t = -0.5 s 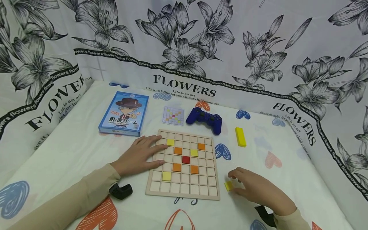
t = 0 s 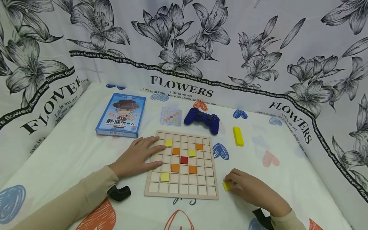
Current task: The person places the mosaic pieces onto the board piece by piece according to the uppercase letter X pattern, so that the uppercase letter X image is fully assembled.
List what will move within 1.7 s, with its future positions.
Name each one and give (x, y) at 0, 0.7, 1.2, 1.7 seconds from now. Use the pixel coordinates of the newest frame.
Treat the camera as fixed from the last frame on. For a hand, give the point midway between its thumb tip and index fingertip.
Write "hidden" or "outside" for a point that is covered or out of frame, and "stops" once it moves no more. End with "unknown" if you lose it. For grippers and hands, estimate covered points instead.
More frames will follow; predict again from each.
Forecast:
yellow square mosaic tile: (227, 186) (222, 181) (205, 178) (202, 179)
right hand: (224, 189) (220, 184) (203, 182) (199, 183)

